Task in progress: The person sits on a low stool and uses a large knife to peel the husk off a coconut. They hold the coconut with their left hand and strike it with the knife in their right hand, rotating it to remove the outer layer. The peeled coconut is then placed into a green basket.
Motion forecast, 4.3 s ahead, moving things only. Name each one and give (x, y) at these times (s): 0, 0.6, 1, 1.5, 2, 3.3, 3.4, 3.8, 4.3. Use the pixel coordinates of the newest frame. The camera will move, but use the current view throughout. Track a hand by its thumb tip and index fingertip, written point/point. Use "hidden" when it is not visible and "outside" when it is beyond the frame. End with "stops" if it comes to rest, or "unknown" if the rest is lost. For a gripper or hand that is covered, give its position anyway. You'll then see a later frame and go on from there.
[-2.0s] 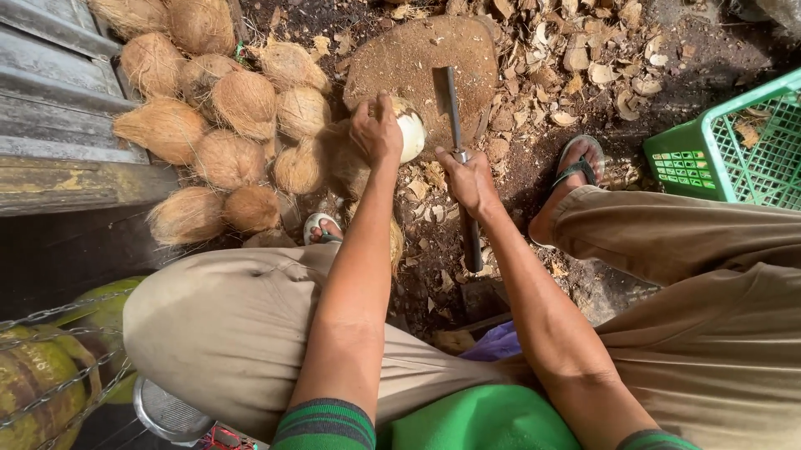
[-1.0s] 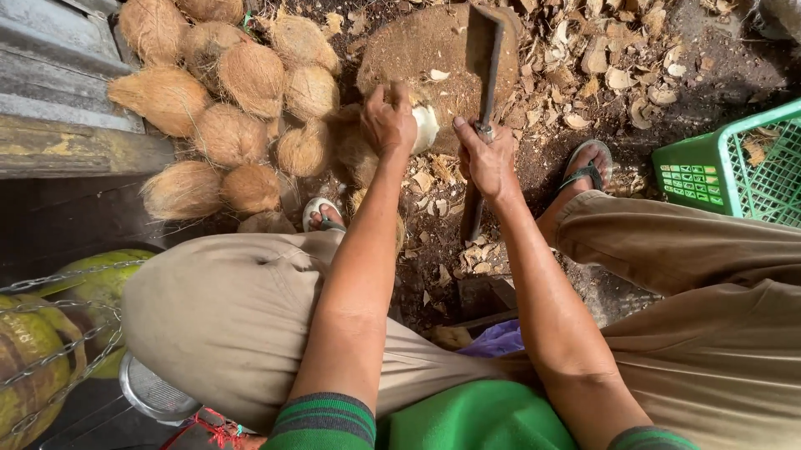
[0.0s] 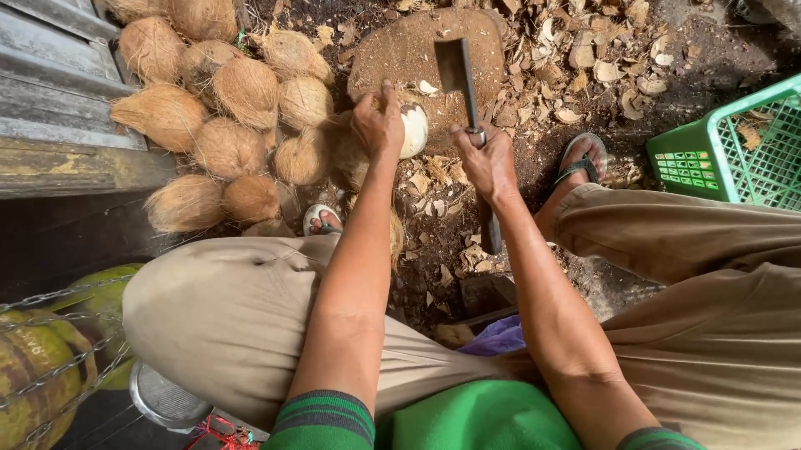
large knife with dark handle: (476, 138) (478, 126) (463, 133) (460, 166) (463, 156) (457, 173) (462, 166) (459, 167) (468, 129)
left hand: (391, 90)/(395, 107) (385, 89)/(392, 111) (384, 96)/(393, 110) (406, 86)/(378, 101) (386, 88)/(393, 103) (393, 97)/(397, 106) (393, 93)/(397, 104) (394, 81)/(387, 94) (391, 84)/(392, 96)
right hand: (451, 132)/(453, 142) (449, 120)/(459, 142) (436, 130)/(442, 145) (444, 168)/(449, 185) (443, 149)/(451, 173) (437, 160)/(445, 179) (439, 168)/(447, 187) (439, 163)/(454, 180) (443, 121)/(451, 141)

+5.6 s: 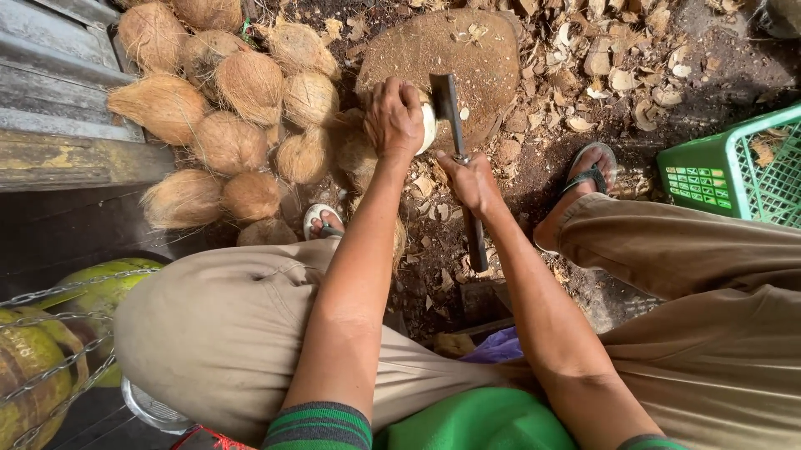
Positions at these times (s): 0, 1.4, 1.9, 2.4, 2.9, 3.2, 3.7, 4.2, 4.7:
large knife with dark handle: (461, 160) (475, 160) (467, 153) (457, 167) (453, 169) (470, 154) (474, 143) (476, 133) (462, 166)
left hand: (405, 85)/(402, 93) (412, 96)/(403, 98) (413, 87)/(408, 94) (420, 86)/(402, 95) (428, 96)/(382, 77) (420, 99)/(402, 89) (402, 93)/(404, 95) (404, 95)/(400, 91) (413, 95)/(394, 95)
right hand: (436, 155)/(444, 174) (449, 152)/(453, 161) (450, 153)/(451, 151) (438, 165)/(449, 175) (433, 163)/(442, 184) (452, 145)/(455, 163) (449, 134)/(449, 151) (452, 126)/(451, 147) (439, 162)/(443, 182)

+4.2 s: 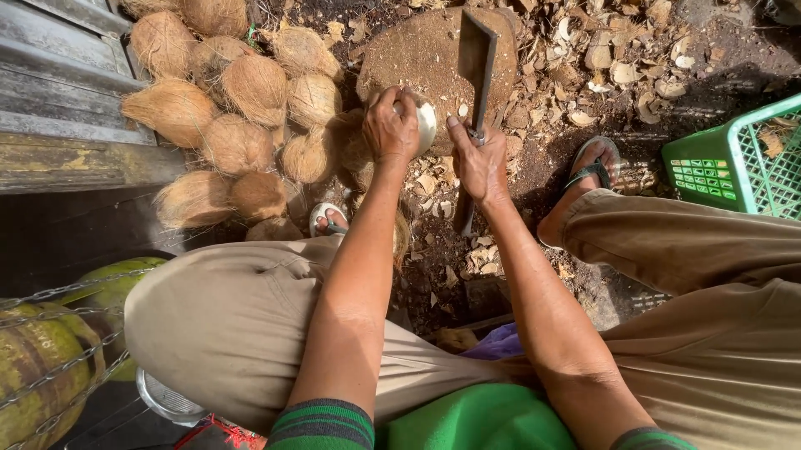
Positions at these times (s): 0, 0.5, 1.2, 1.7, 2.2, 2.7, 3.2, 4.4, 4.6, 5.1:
partly peeled white coconut: (409, 124) (404, 124) (408, 127) (408, 125) (408, 124) (404, 133) (335, 121) (413, 114) (410, 115) (415, 110)
large knife with dark handle: (477, 132) (464, 166) (472, 140) (468, 148) (471, 147) (471, 157) (474, 159) (494, 150) (479, 152) (485, 158)
left hand: (405, 98)/(402, 94) (413, 97)/(397, 98) (401, 95)/(405, 104) (399, 101)/(403, 106) (406, 93)/(403, 104) (429, 124)/(371, 110) (338, 93)/(296, 119) (400, 78)/(409, 100) (394, 75)/(404, 102) (388, 83)/(400, 82)
right hand: (453, 126)/(453, 147) (441, 163)/(447, 182) (444, 140)/(445, 147) (439, 147)/(439, 159) (451, 145)/(457, 163) (451, 153)/(458, 160) (451, 152)/(459, 160) (471, 143)/(485, 158) (457, 146)/(466, 161) (466, 156)/(473, 155)

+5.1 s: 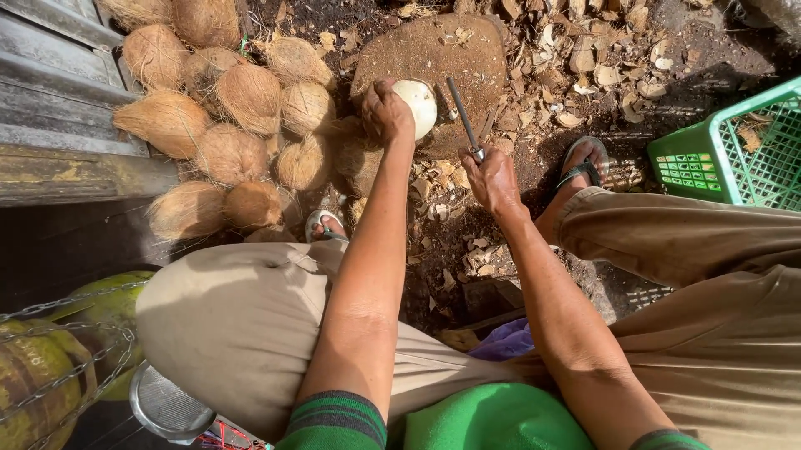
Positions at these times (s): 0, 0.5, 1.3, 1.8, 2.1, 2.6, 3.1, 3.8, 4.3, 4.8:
partly peeled white coconut: (408, 109) (415, 105) (417, 105) (402, 117) (404, 116) (405, 107) (406, 111) (400, 123) stops
large knife with dark handle: (478, 154) (466, 150) (465, 139) (463, 159) (466, 133) (453, 139) (449, 140) (460, 151) (451, 144) (456, 153)
left hand: (381, 82)/(393, 82) (396, 78)/(406, 87) (401, 82)/(414, 91) (385, 85)/(396, 92) (397, 85)/(400, 91) (392, 88)/(394, 84) (393, 91)/(402, 95) (388, 89)/(399, 100) stops
right hand: (460, 152)/(467, 152) (447, 141)/(454, 145) (449, 133)/(454, 136) (446, 156)/(453, 172) (441, 128)/(448, 146) (435, 137)/(443, 141) (430, 138)/(439, 146) (439, 142)/(444, 157) (428, 135)/(434, 142) (435, 148)/(445, 170)

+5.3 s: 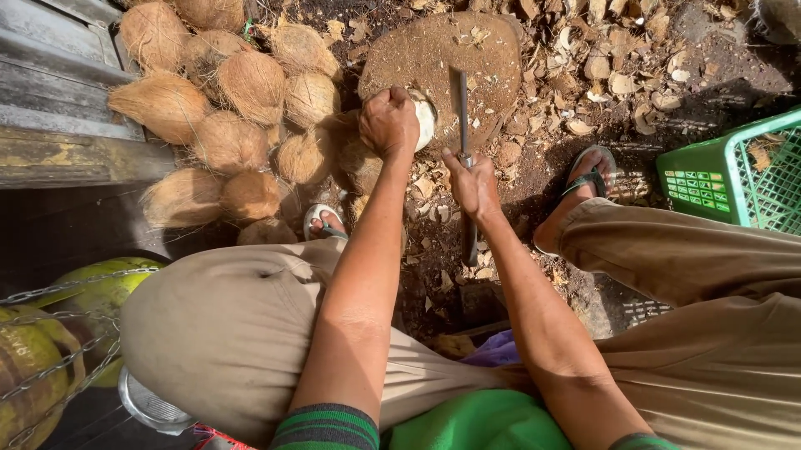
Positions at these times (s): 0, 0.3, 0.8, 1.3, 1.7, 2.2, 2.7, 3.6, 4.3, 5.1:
large knife with dark handle: (467, 160) (452, 171) (455, 173) (478, 151) (474, 134) (471, 138) (455, 153) (453, 172) (466, 161) (471, 177)
left hand: (397, 94)/(405, 103) (397, 96)/(407, 105) (395, 97)/(404, 106) (396, 92)/(406, 103) (396, 94)/(404, 103) (395, 96)/(403, 103) (392, 94)/(404, 104) (389, 95)/(400, 106) (440, 135)/(384, 93) (437, 93)/(412, 92)
right hand: (449, 150)/(450, 173) (438, 156)/(439, 173) (438, 174)/(438, 190) (458, 142)/(461, 145) (452, 142)/(449, 143) (442, 139)/(446, 142) (440, 151)/(444, 158) (438, 167)/(443, 181) (444, 162)/(449, 174) (455, 184)/(464, 177)

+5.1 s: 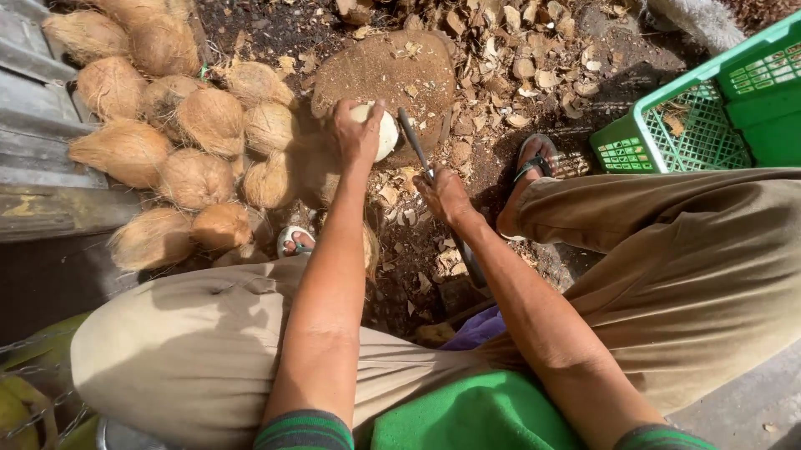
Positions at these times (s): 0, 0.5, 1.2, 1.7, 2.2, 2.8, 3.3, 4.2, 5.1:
large knife with dark handle: (429, 175) (434, 176) (432, 145) (430, 142) (419, 156) (425, 164) (420, 159) (440, 115) (423, 153)
left hand: (383, 102)/(363, 107) (355, 101)/(363, 119) (359, 106)/(365, 116) (353, 94)/(364, 115) (359, 94)/(362, 111) (360, 95)/(362, 110) (358, 94)/(361, 112) (368, 111)/(354, 114) (355, 112)/(358, 122)
right hand: (416, 183)/(424, 177) (417, 181)/(422, 183) (413, 147)/(414, 152) (412, 138)/(417, 157) (404, 151)/(406, 156) (405, 159)/(411, 172) (399, 160)/(410, 175) (412, 115)/(422, 131) (407, 153)/(412, 168)

